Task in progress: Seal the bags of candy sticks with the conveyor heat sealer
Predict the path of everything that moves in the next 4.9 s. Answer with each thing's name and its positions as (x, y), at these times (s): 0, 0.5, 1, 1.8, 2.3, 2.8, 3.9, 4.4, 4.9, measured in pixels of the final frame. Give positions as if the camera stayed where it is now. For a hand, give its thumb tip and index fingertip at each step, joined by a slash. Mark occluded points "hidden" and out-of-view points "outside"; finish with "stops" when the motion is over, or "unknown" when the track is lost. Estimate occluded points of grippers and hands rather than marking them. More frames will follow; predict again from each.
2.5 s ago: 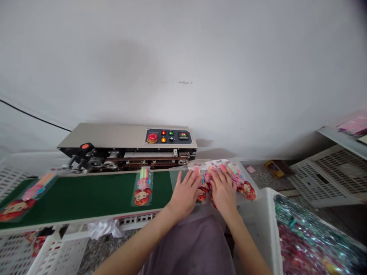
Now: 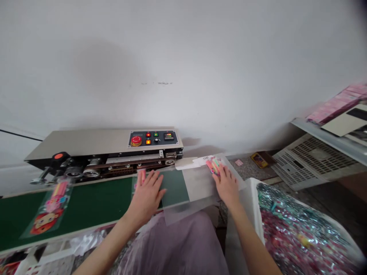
candy stick bag with cartoon girl: (142, 189) (76, 203) (76, 203) hidden hidden hidden hidden hidden hidden
stack of candy stick bags: (219, 173) (203, 174) (213, 174) (202, 177) (201, 181) (206, 181) (211, 180) (214, 181) (216, 181)
candy stick bag with cartoon girl: hidden hidden (200, 175) (181, 181) (146, 186) (146, 186) hidden hidden hidden
candy stick bag with cartoon girl: hidden hidden hidden hidden (181, 182) (181, 183) (137, 191) stops
candy stick bag with cartoon girl: hidden hidden hidden hidden hidden (192, 182) (181, 182) (150, 187) (150, 187)
candy stick bag with cartoon girl: hidden hidden hidden hidden hidden hidden (190, 180) (180, 180) (161, 185)
candy stick bag with cartoon girl: hidden hidden hidden hidden hidden hidden (198, 178) (189, 179) (182, 181)
left hand: (163, 187)/(163, 177) (184, 185)/(188, 177) (206, 183)/(205, 171) (187, 188)/(187, 176) (179, 185)/(182, 174) (186, 190)/(185, 175) (186, 190)/(187, 176) (183, 187)/(183, 173) (159, 190)/(160, 175)
right hand: (217, 174)/(220, 165) (191, 179)/(194, 166) (209, 177)/(212, 168) (194, 179)/(197, 168) (186, 179)/(186, 168) (192, 183)/(191, 171) (191, 184)/(190, 171) (190, 182)/(189, 171) (184, 185)/(181, 173)

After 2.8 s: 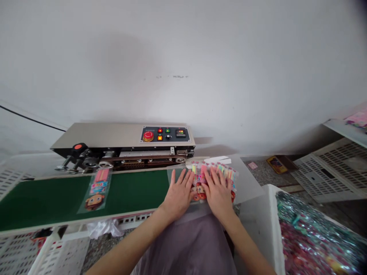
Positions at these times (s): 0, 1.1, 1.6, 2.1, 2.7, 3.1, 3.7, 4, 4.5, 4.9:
stack of candy stick bags: (218, 183) (224, 183) (227, 185) (229, 185) (216, 183) (201, 181) (202, 182) (207, 182) (200, 183) hidden
candy stick bag with cartoon girl: (192, 183) (147, 187) (147, 187) (147, 187) hidden hidden hidden hidden hidden hidden
candy stick bag with cartoon girl: (202, 183) (191, 182) (160, 184) (160, 184) (160, 184) hidden hidden hidden hidden hidden
candy stick bag with cartoon girl: hidden (201, 181) (191, 180) (170, 183) (104, 190) (104, 190) hidden hidden hidden hidden
candy stick bag with cartoon girl: hidden (209, 180) (200, 180) (193, 182) (193, 183) (175, 182) (108, 191) (108, 191) hidden hidden
candy stick bag with cartoon girl: hidden hidden hidden hidden hidden hidden (195, 181) (191, 181) (159, 185) (159, 185)
candy stick bag with cartoon girl: hidden hidden hidden hidden hidden hidden hidden hidden (193, 181) (181, 182)
left hand: (196, 191)/(195, 175) (197, 191)/(198, 176) (193, 187)/(193, 173) (169, 188)/(170, 173) (195, 191)/(197, 177) (181, 188)/(181, 176) (200, 195)/(199, 177) (197, 193)/(196, 176) (192, 188)/(191, 175) (183, 190)/(184, 176)
right hand: (203, 184)/(202, 171) (202, 185)/(201, 172) (201, 183)/(200, 171) (194, 185)/(192, 173) (210, 186)/(212, 174) (197, 184)/(198, 172) (206, 183)/(205, 170) (206, 183)/(204, 171) (203, 183)/(203, 172) (198, 183)/(195, 171)

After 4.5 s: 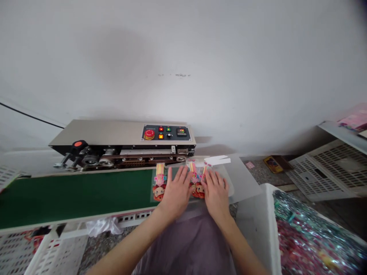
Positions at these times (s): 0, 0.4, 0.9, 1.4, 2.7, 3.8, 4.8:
candy stick bag with cartoon girl: (193, 180) (181, 180) (129, 185) (129, 185) hidden hidden hidden
candy stick bag with cartoon girl: hidden (195, 180) (198, 180) (195, 187) outside (195, 184) (185, 180)
left hand: (192, 186)/(191, 173) (184, 188)/(185, 174) (201, 192)/(200, 178) (193, 186)/(195, 170) (206, 216)/(205, 220) (192, 187)/(194, 175) (181, 185)/(182, 171)
right hand: (203, 182)/(203, 171) (198, 181)/(195, 170) (202, 176)/(199, 168) (197, 167)/(199, 169) (209, 213)/(209, 217) (195, 159)/(192, 160) (190, 182)/(187, 172)

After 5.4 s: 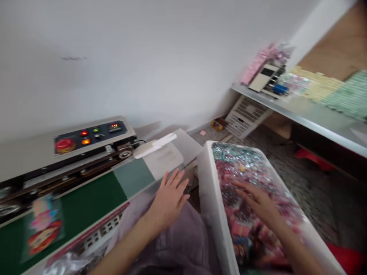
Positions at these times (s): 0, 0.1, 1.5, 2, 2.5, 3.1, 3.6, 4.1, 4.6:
bunch of pink candy bags: hidden hidden hidden (298, 261) outside (299, 236) (275, 224) (252, 217) (247, 222)
bunch of pink candy bags: hidden hidden hidden hidden hidden hidden hidden (290, 253) (283, 257)
left hand: (185, 192)/(188, 181) (206, 200)/(209, 190) (269, 264)/(268, 258) (266, 264)/(263, 261) outside/(306, 252) (294, 251)/(284, 220) (287, 229)/(275, 205) (264, 224)/(254, 204) (258, 230)/(249, 205)
right hand: (237, 191)/(231, 185) (273, 209)/(267, 204) unknown

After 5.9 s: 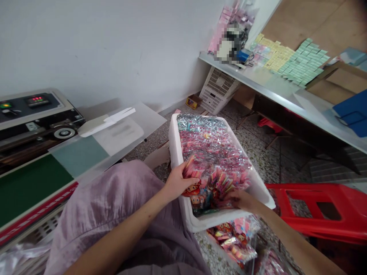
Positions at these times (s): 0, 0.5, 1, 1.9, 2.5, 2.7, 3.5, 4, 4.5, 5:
bunch of pink candy bags: (192, 178) (185, 175) (116, 144) (114, 137) (115, 136) (113, 135) (92, 133) (95, 135) (103, 136) (109, 137)
bunch of pink candy bags: (225, 199) (232, 187) (166, 138) (147, 136) (153, 128) (151, 126) (153, 124) stops
candy stick bag with cartoon girl: hidden hidden hidden hidden hidden hidden (64, 133) (68, 153) (82, 153) (91, 152)
left hand: (199, 180)/(196, 165) (190, 176)/(189, 162) (118, 143)/(112, 140) (108, 131)/(103, 127) (107, 132)/(104, 133) (104, 133)/(101, 129) (80, 133)/(82, 135) (80, 147)/(84, 144) (91, 151)/(90, 151) (89, 155)/(90, 147)
right hand: (231, 206)/(225, 204) (239, 183)/(233, 183) (152, 123)/(149, 126) (117, 110)/(117, 113) (122, 120)/(123, 116) (113, 113)/(111, 111) (62, 116)/(69, 120) (69, 124)/(81, 126) unknown

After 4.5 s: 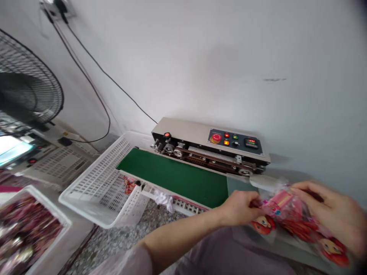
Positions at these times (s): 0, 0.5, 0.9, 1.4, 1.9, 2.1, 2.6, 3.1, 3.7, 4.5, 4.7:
bunch of pink candy bags: (291, 213) (289, 214) (289, 214) (290, 217) (289, 210) (290, 212) (295, 211) (301, 214) (291, 214) (295, 211) (289, 208)
candy stick bag with cartoon girl: (266, 214) (260, 209) (260, 200) (255, 199) (215, 177) (215, 177) (215, 177) hidden hidden hidden hidden
candy stick bag with cartoon girl: hidden hidden hidden hidden (280, 206) (280, 207) (271, 202) (271, 200) (260, 200) (198, 171) (198, 171)
candy stick bag with cartoon girl: hidden hidden hidden hidden hidden hidden hidden hidden (280, 210) (272, 202) (262, 196)
left hand: (268, 215)/(263, 210) (258, 210)/(263, 202) (263, 211)/(268, 194) (258, 208)/(263, 191) (256, 197)/(256, 187) (269, 202)/(269, 192) (257, 191)/(260, 181) (257, 189)/(264, 183) (268, 213)/(268, 196) (263, 196)/(264, 187) (255, 190)/(257, 189)

